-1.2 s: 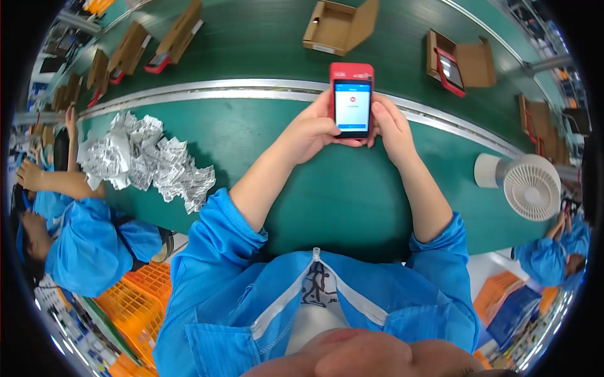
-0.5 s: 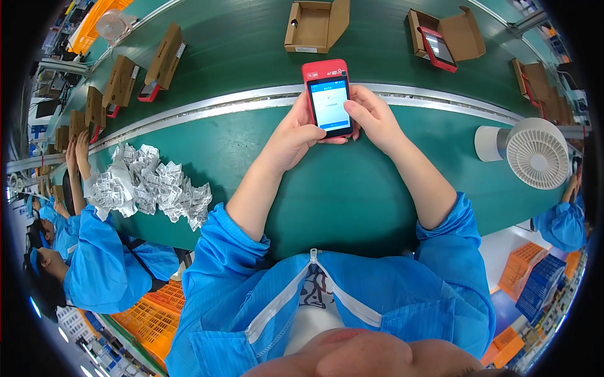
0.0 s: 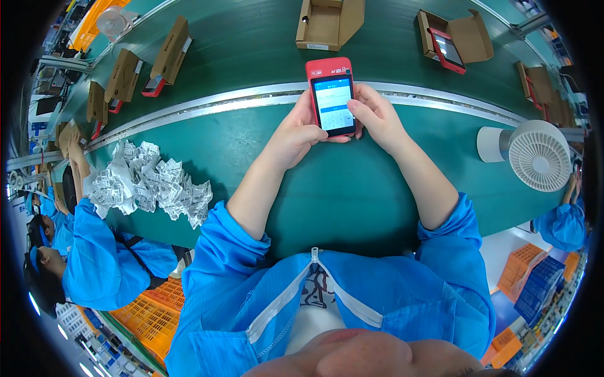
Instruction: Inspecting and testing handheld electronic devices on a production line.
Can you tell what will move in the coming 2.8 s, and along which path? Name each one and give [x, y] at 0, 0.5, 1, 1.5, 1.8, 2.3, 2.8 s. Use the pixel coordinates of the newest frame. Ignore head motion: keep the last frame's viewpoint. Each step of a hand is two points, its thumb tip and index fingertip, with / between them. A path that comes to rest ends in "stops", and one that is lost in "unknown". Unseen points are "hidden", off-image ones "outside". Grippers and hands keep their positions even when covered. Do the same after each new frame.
red handheld touchscreen terminal: [332, 98] [334, 99] [333, 99] [333, 99] [339, 103] [325, 97] [338, 67]
left hand: [328, 134]/[333, 81] [336, 131]/[333, 81] [336, 131]/[333, 82] [335, 129]/[333, 82] [337, 129]/[336, 86] [318, 111]/[327, 82] [291, 88]/[326, 73]
right hand: [352, 100]/[344, 90] [351, 99]/[344, 92] [352, 96]/[344, 93] [347, 100]/[342, 90] [354, 95]/[345, 93] [362, 87]/[348, 99] [377, 79]/[353, 90]

